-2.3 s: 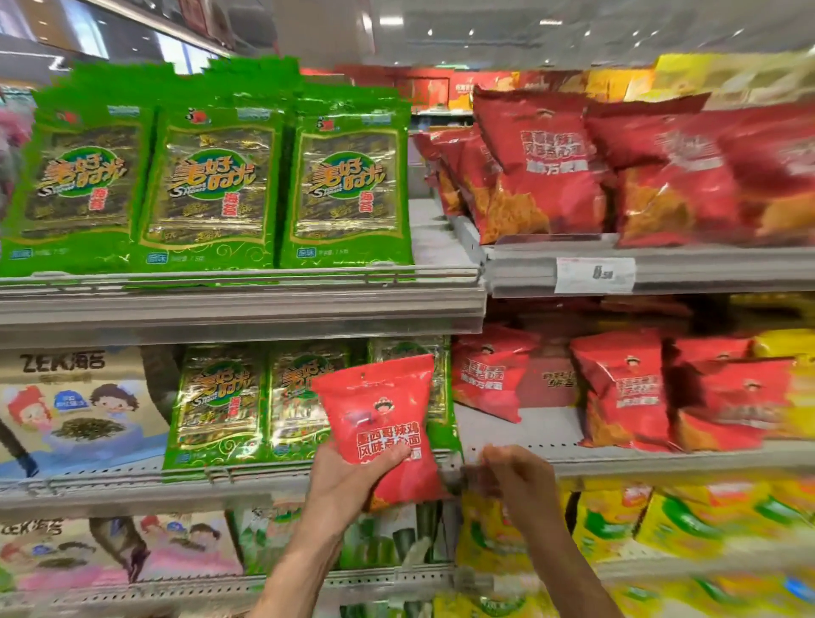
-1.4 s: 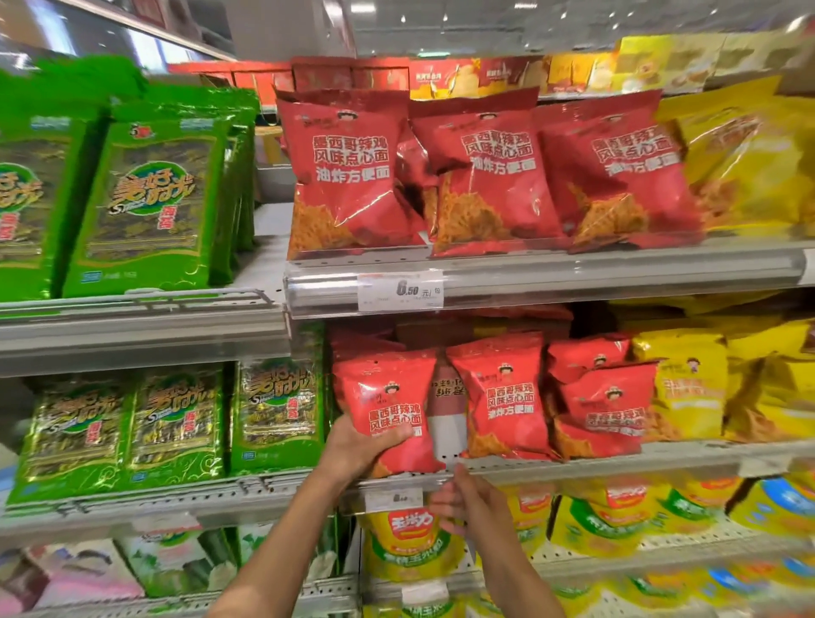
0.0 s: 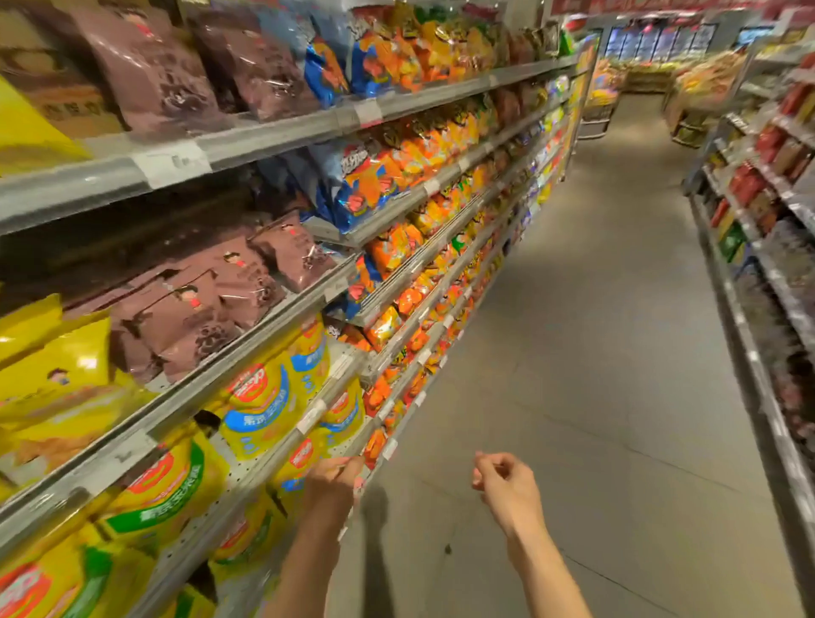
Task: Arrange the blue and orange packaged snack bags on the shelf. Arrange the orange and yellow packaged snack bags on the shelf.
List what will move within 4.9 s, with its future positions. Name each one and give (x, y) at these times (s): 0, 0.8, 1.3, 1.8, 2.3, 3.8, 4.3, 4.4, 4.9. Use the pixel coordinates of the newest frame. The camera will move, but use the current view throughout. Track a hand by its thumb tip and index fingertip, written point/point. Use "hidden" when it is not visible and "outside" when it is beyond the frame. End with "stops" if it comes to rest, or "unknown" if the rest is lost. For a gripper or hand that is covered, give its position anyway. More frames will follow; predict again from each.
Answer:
orange potato stick bag: hidden (390, 252) (390, 252) (393, 251) (391, 252) (411, 236) stops
blue potato chip bag: hidden (413, 235) (413, 235) (412, 234) (405, 241) (449, 229) (415, 245) (407, 243) (387, 255)
left hand: (356, 466)/(357, 461) (442, 278)/(444, 278) (425, 260)/(423, 265) (398, 242)/(384, 246) (396, 242)/(384, 245) (417, 234)/(406, 237) (409, 285)/(399, 277) (407, 288)/(390, 280) (407, 277)/(386, 267)
right hand: (476, 460)/(475, 477) (516, 269)/(516, 275) (466, 245)/(468, 249) (415, 232)/(413, 226) (403, 242)/(408, 241) (455, 239)/(453, 236) (419, 249)/(413, 247) (406, 248)/(405, 247) (389, 257)/(384, 255)

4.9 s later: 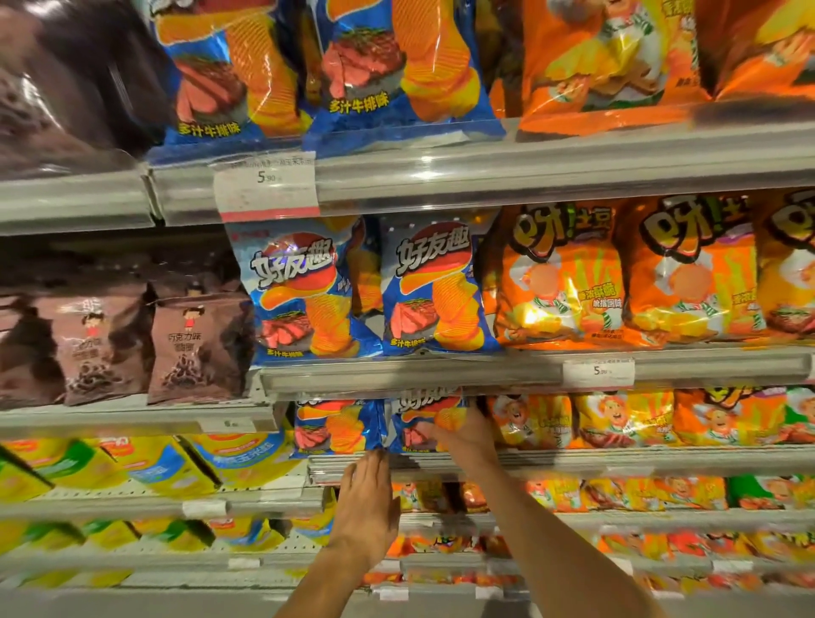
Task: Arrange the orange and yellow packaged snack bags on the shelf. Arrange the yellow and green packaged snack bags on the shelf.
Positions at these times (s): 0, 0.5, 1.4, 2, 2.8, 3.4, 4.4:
yellow potato stick bag: (624, 418) (624, 418) (624, 418) (626, 419) (696, 409) (723, 405) (741, 415)
orange potato stick bag: (728, 415) (728, 415) (728, 415) (723, 416) outside outside (633, 412)
left hand: (398, 487)/(387, 440) (437, 508)/(434, 479) (637, 440)/(599, 430) (645, 417)/(593, 392) (710, 418)/(667, 405) (748, 428)/(692, 398) (555, 503)/(553, 436)
right hand: (416, 427)/(446, 409) (462, 447)/(476, 431) (767, 446)/(785, 435) (732, 412)/(726, 381) outside outside (627, 401)/(638, 396)

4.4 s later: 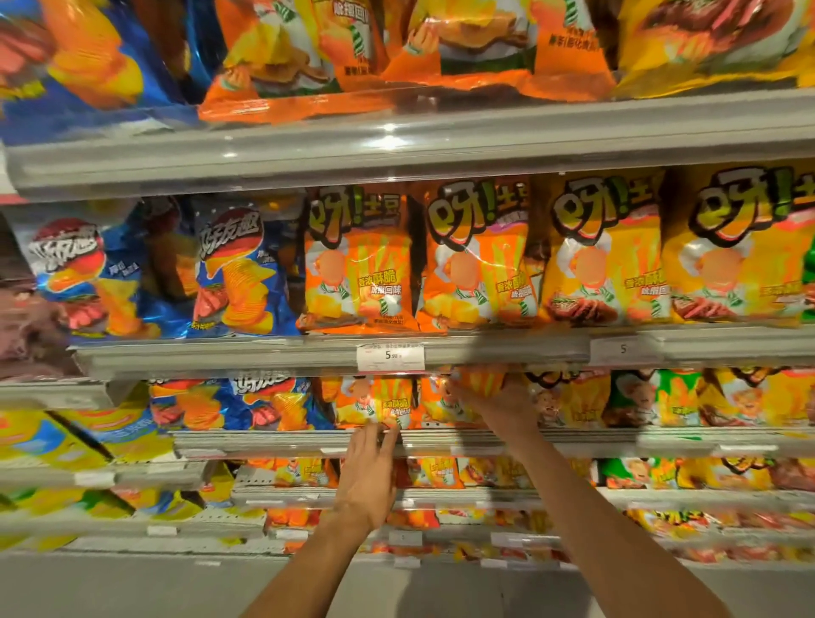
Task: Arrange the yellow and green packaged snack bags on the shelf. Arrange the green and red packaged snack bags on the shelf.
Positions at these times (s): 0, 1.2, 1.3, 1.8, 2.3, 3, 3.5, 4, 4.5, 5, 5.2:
green potato stick bag: (652, 398) (652, 398) (652, 398) (652, 398) (663, 399) (661, 399) (739, 395) (757, 390) (769, 397) stops
yellow potato stick bag: (751, 396) (751, 396) (751, 396) (751, 396) (750, 397) (760, 396) outside outside (741, 455) (668, 397) (646, 397)
left hand: (385, 479)/(392, 417) (470, 461)/(459, 447) (501, 461)/(496, 455) (659, 444)/(659, 443) (679, 401)/(621, 381) (679, 403)/(629, 383) (753, 405)/(700, 380) (776, 406)/(719, 386) (646, 458)/(627, 427) (603, 482)/(584, 423) (603, 481)/(582, 424)
right hand: (448, 385)/(474, 380) (550, 449)/(553, 442) (593, 451)/(597, 448) (794, 452)/(802, 449) (773, 410)/(781, 388) (778, 390)/(793, 366) outside outside (762, 496)/(749, 453) (657, 383)/(703, 394) (647, 388)/(670, 362)

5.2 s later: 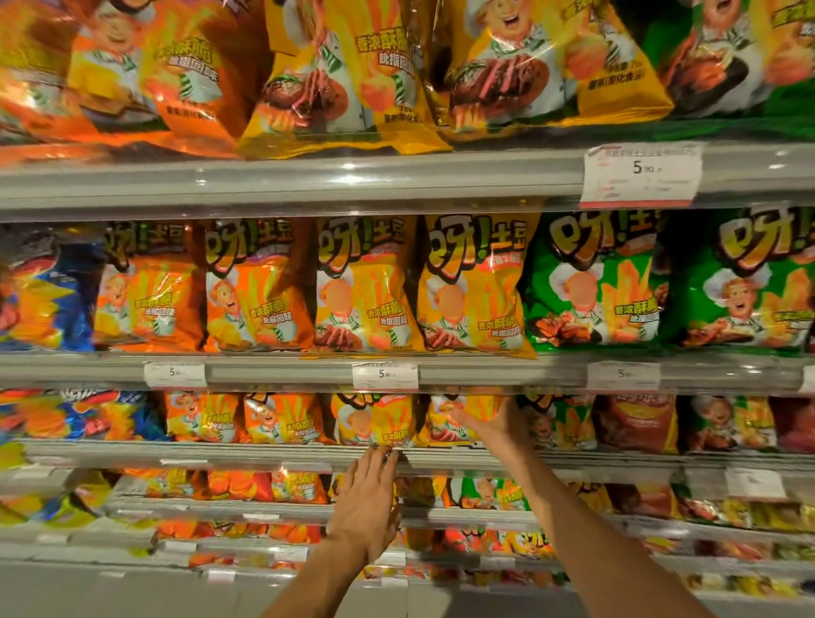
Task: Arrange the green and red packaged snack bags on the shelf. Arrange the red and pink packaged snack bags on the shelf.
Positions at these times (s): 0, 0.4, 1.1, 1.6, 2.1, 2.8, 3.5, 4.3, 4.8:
red Lay's chip bag: (635, 422) (635, 422) (635, 422) (635, 422) (647, 426) (656, 422) (758, 422) (769, 425) (769, 425)
green potato stick bag: (731, 423) (731, 423) (731, 423) (731, 423) (720, 425) (756, 425) outside (765, 473) (649, 420)
left hand: (400, 499)/(392, 442) (407, 498)/(396, 446) (557, 515)/(540, 508) (678, 472)/(643, 454) (662, 425)/(617, 403) (665, 420)/(620, 404) (763, 423)/(715, 402) (659, 473)/(643, 448) (627, 493)/(606, 441)
right hand: (446, 409)/(493, 386) (441, 420)/(494, 404) (635, 496)/(642, 488) (790, 466)/(799, 453) (720, 426)/(723, 403) (750, 417)/(776, 408) outside (773, 513)/(772, 479) (648, 415)/(663, 394)

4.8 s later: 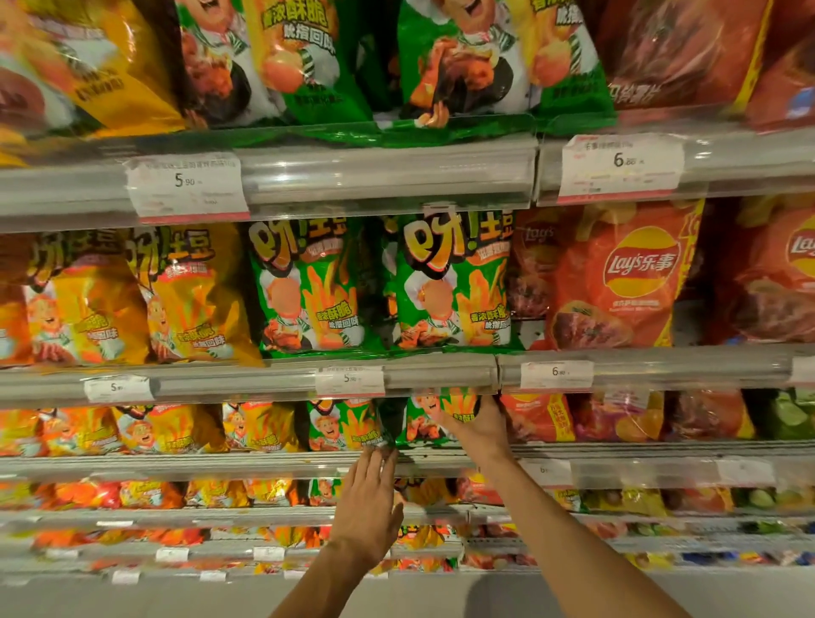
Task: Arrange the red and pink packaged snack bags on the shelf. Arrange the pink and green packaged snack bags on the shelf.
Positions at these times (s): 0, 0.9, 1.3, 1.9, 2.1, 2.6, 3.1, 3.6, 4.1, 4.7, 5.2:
green potato stick bag: (439, 417) (428, 419) (417, 421) stops
pink Lay's chip bag: (619, 415) (619, 415) (619, 415) (619, 415) (631, 414) (615, 417) (619, 415) (658, 410) (727, 412) stops
red Lay's chip bag: (709, 414) (709, 414) (709, 414) (709, 414) (711, 413) (693, 416) (700, 414) (807, 428) outside (745, 450) (616, 414)
left hand: (402, 490)/(392, 440) (416, 494)/(396, 442) (467, 480)/(444, 461) (642, 430)/(612, 423) (649, 420)/(605, 404) (631, 420)/(597, 398) (628, 421)/(598, 402) (674, 411)/(620, 395) (730, 419)/(689, 396) (637, 458)/(638, 439) (574, 483)/(560, 438)
right hand: (430, 412)/(464, 389) (429, 438)/(465, 408) (565, 480)/(569, 470) (756, 437)/(770, 426) (731, 412)/(749, 396) (688, 406)/(699, 412) (698, 405)/(719, 393) (793, 437)/outside outside (745, 480)/(752, 439) (612, 409)/(634, 389)

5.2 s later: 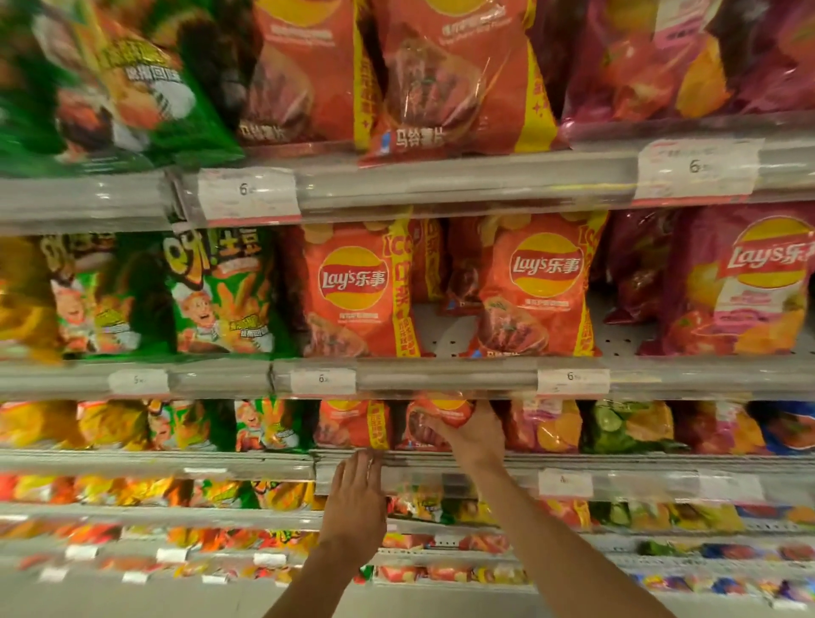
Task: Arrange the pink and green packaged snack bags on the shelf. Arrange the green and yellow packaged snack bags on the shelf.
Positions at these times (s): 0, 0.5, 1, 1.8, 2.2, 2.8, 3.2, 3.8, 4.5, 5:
green Lay's chip bag: (633, 426) (633, 426) (633, 426) (633, 426) (617, 425) (596, 427) (585, 426) (662, 424) (668, 421) (694, 427)
pink Lay's chip bag: (719, 427) (719, 427) (719, 427) (719, 427) (699, 426) (706, 427) (722, 428) outside outside (737, 459)
left hand: (377, 487)/(376, 443) (397, 482)/(381, 439) (463, 480)/(475, 477) (641, 444)/(605, 426) (643, 427)/(592, 415) (626, 426)/(578, 409) (615, 425)/(563, 400) (711, 428)/(689, 417) (755, 441)/(718, 427) (631, 470)/(604, 434)
right hand: (423, 417)/(461, 399) (419, 434)/(460, 414) (518, 470)/(530, 456) (746, 444)/(762, 428) (691, 423)/(712, 400) (701, 420)/(719, 413) (715, 419)/(748, 413) outside outside (737, 486)/(754, 453)

